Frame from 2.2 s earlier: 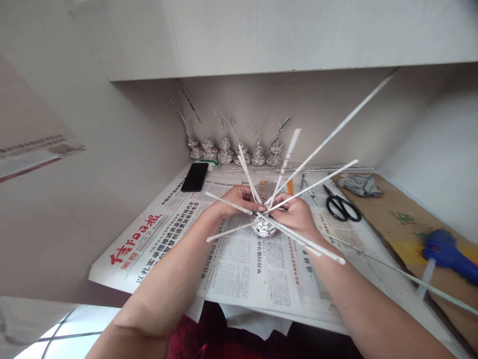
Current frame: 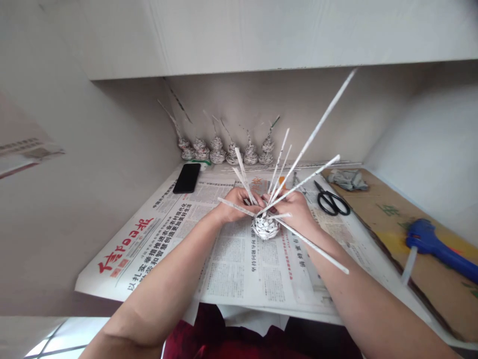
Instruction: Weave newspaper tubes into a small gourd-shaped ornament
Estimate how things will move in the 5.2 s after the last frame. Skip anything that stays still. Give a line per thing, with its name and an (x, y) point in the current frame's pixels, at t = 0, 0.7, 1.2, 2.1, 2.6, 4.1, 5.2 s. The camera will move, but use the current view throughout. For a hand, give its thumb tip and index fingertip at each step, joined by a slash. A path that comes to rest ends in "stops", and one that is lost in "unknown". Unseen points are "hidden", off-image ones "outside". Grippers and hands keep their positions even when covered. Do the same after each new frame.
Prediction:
unfinished woven newspaper gourd with spokes: (266, 225) (263, 223) (259, 220) (257, 223) (258, 223) (252, 213) (257, 211)
left hand: (268, 212)/(265, 210) (262, 207)/(259, 206) (261, 202)/(257, 202) (260, 207)/(262, 200) (262, 206)/(260, 201) (256, 199)/(251, 198) (259, 198)/(253, 198)
right hand: (262, 196)/(265, 198) (264, 202)/(266, 199) (263, 200)/(265, 198) (269, 209)/(263, 208) (266, 199)/(274, 206) (261, 205)/(258, 198) (263, 193)/(263, 196)

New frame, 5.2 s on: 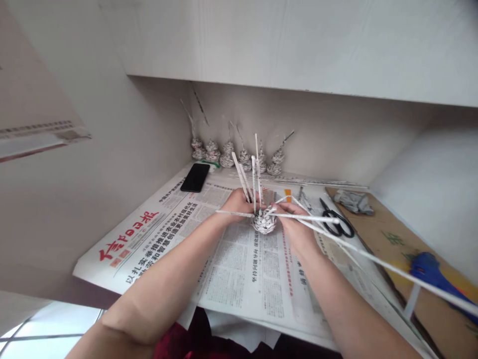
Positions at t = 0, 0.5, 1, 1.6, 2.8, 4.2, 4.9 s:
left hand: (268, 208)/(261, 207) (259, 206)/(259, 204) (257, 203)/(256, 204) (260, 207)/(258, 209) (265, 209)/(265, 209) (271, 213)/(275, 207) (269, 211)/(273, 207)
right hand: (272, 203)/(271, 207) (289, 193)/(286, 196) (271, 204)/(273, 216) (270, 210)/(269, 212) (271, 211)/(270, 213) (281, 199)/(280, 206) (276, 204)/(274, 203)

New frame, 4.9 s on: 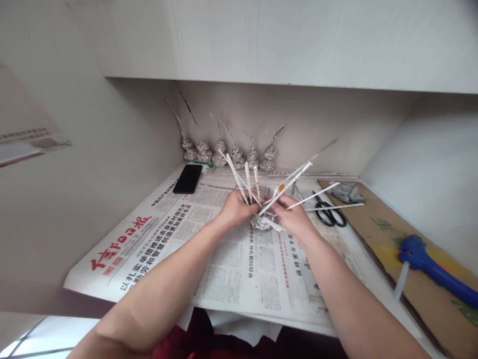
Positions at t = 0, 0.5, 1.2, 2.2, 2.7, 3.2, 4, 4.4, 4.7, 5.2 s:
left hand: (262, 207)/(266, 202) (260, 209)/(266, 208) (260, 206)/(264, 204) (264, 206)/(257, 208) (262, 210)/(261, 207) (265, 211)/(262, 209) (254, 202)/(253, 202) stops
right hand: (268, 199)/(267, 199) (282, 185)/(272, 200) (266, 202)/(269, 204) (264, 206)/(265, 203) (265, 204)/(266, 204) (263, 203)/(263, 204) (271, 194)/(268, 197) (267, 206)/(264, 203) (265, 210)/(265, 211) (271, 205)/(267, 211)

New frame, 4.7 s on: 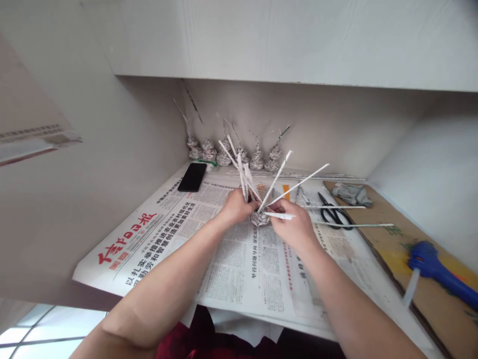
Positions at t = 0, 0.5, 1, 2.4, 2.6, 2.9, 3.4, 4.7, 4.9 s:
left hand: (260, 204)/(258, 202) (260, 205)/(260, 201) (263, 207)/(263, 204) (265, 207)/(267, 204) (265, 207)/(267, 204) (267, 209)/(270, 205) (263, 209)/(268, 208) (263, 205)/(264, 201) (263, 205)/(265, 201)
right hand: (270, 211)/(270, 211) (276, 205)/(272, 212) (270, 200)/(274, 202) (274, 196)/(275, 201) (270, 201)/(272, 205) (271, 203)/(273, 205) (270, 201)/(271, 204) (268, 204)/(266, 202) (269, 204)/(268, 203)

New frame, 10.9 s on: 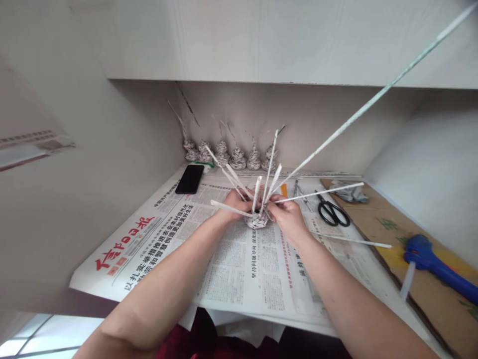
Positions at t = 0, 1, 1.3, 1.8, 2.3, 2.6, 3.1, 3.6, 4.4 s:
unfinished woven newspaper gourd with spokes: (257, 218) (257, 219) (257, 219) (259, 219) (261, 222) (262, 226) (263, 228) (264, 231) (260, 214)
left hand: (265, 207)/(261, 204) (265, 208)/(262, 203) (264, 207)/(263, 203) (265, 207)/(263, 203) (266, 208)/(263, 206) (267, 213)/(264, 211) (269, 213)/(264, 209) (269, 216)/(272, 208) (260, 198)/(257, 198)
right hand: (265, 199)/(268, 201) (282, 187)/(281, 190) (277, 190)/(274, 193) (268, 198)/(271, 200) (270, 199)/(273, 202) (270, 198)/(270, 199) (271, 194)/(271, 195) (271, 193)/(270, 199) (270, 199)/(275, 208)

